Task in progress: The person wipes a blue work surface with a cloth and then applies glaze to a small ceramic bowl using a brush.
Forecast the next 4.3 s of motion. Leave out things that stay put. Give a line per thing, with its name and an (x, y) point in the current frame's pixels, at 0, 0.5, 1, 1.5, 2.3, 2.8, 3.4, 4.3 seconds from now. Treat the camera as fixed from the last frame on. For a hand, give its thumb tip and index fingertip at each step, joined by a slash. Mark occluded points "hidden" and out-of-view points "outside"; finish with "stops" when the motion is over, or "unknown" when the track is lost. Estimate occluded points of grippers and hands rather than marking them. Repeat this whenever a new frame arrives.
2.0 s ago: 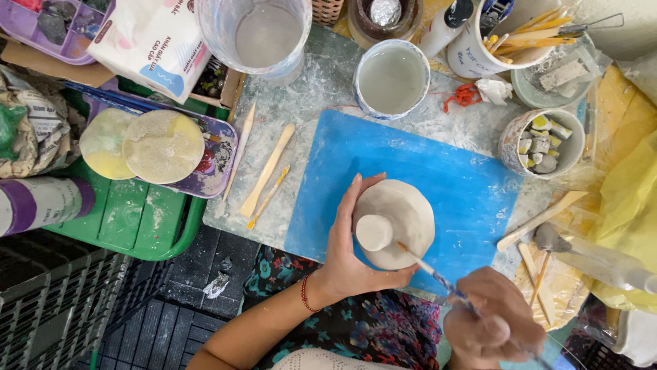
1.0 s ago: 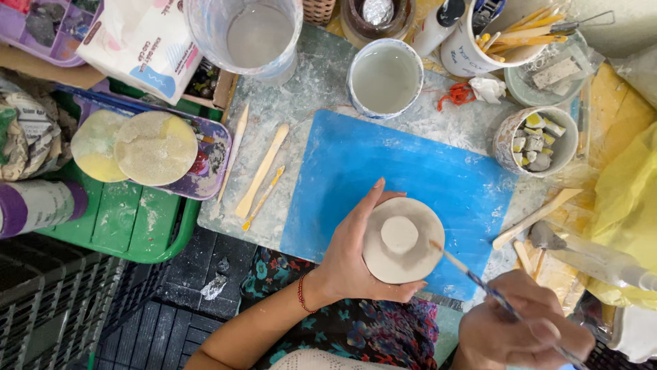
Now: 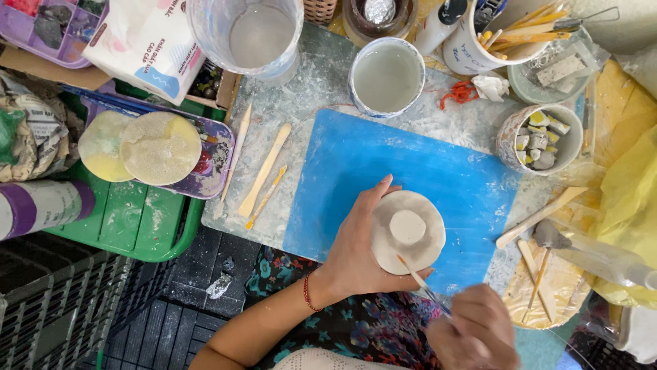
small white footed ceramic bowl: (408, 232) (402, 247) (402, 251) (428, 265) (378, 239) (378, 241) (383, 242) (384, 241)
blue-handled paintbrush: (443, 308) (510, 255) (442, 255) (489, 263) (517, 154) (516, 196) (475, 295) (493, 295)
left hand: (425, 277)/(386, 178) (418, 297)/(376, 180) (420, 294)/(395, 229) (439, 334)/(461, 271) (333, 211)/(407, 199) (338, 210)/(409, 203) (341, 215)/(411, 209) (343, 208)/(414, 208)
right hand: (454, 305)/(463, 318) (492, 287)/(482, 267) (393, 299)/(431, 254) (442, 307)/(472, 254) (518, 135)/(488, 138) (542, 188)/(538, 191) (476, 288)/(510, 293) (484, 284)/(510, 283)

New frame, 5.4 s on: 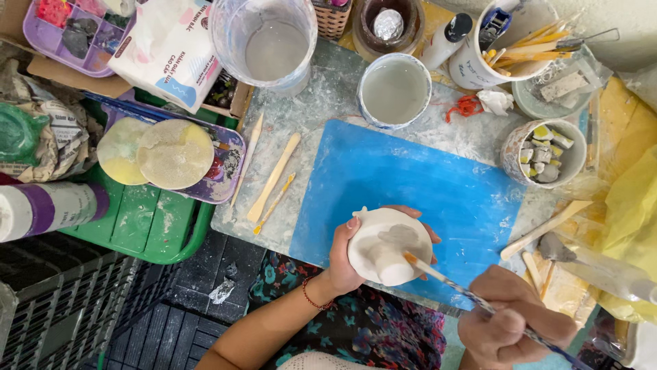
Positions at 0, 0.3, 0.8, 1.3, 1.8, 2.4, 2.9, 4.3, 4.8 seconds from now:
small white footed ceramic bowl: (389, 246) (391, 250) (398, 259) (404, 264) (406, 267) (409, 272) (391, 256) (350, 239) (353, 240)
blue-handled paintbrush: (495, 312) (501, 304) (515, 319) (532, 308) (533, 302) (532, 300) (530, 196) (506, 203) (460, 301)
left hand: (352, 211)/(419, 213) (358, 219)/(423, 224) (373, 230)/(430, 234) (386, 250)/(432, 238) (392, 257)/(436, 243) (395, 275)/(435, 249) (376, 276)/(404, 224) (345, 272)/(348, 208) (349, 268)/(351, 208)
right hand: (512, 294)/(523, 291) (510, 288)/(516, 279) (518, 304)/(520, 286) (535, 297)/(520, 281) (530, 291)/(526, 278) (512, 269)/(513, 283) (522, 187)/(506, 191) (531, 202)/(504, 196) (454, 295)/(450, 273)

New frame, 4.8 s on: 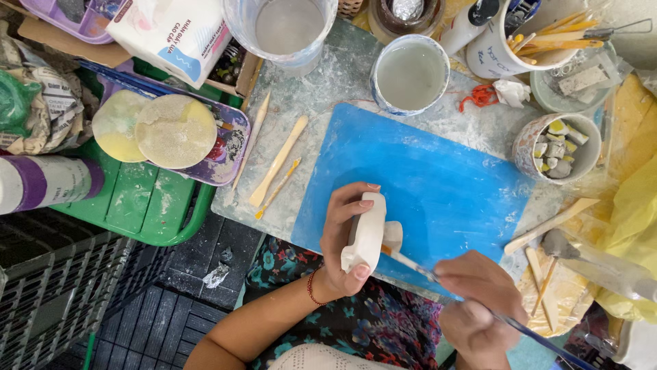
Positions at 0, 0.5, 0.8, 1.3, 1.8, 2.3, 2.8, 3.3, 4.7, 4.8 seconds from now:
small white footed ceramic bowl: (370, 234) (370, 236) (369, 243) (373, 255) (377, 256) (378, 253) (377, 258) (375, 265) (401, 239) (400, 237)
blue-handled paintbrush: (480, 304) (484, 298) (499, 295) (514, 289) (476, 327) (451, 336) (474, 338) (517, 323) (501, 309) (472, 309)
left hand: (365, 264)/(368, 202) (360, 268)/(371, 205) (363, 276)/(375, 214) (356, 294)/(382, 234) (358, 291)/(386, 233) (364, 285)/(388, 229) (361, 291)/(386, 234) (354, 301)/(387, 246) (360, 199)/(416, 201) (355, 204)/(406, 197)
right hand: (476, 299)/(470, 275) (482, 299)/(472, 277) (503, 301)/(488, 276) (521, 293)/(501, 271) (467, 311)/(471, 296) (434, 318)/(449, 324) (443, 315)/(468, 316) (535, 302)/(509, 288) (530, 309)/(517, 291) (476, 311)/(482, 296)

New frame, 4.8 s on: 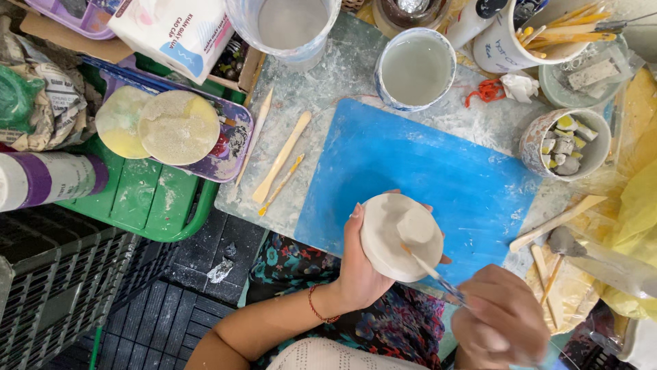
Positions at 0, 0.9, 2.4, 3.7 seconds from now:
small white footed ceramic bowl: (401, 236) (382, 235) (383, 237) (403, 235)
blue-handled paintbrush: (474, 308) (483, 304) (494, 322) (473, 194)
left hand: (356, 203)/(408, 196) (379, 238)/(372, 198) (410, 268)/(372, 194) (413, 290)/(399, 190)
right hand: (478, 310)/(484, 295) (497, 297)/(505, 292) (513, 325)/(509, 319) (472, 203)/(475, 184)

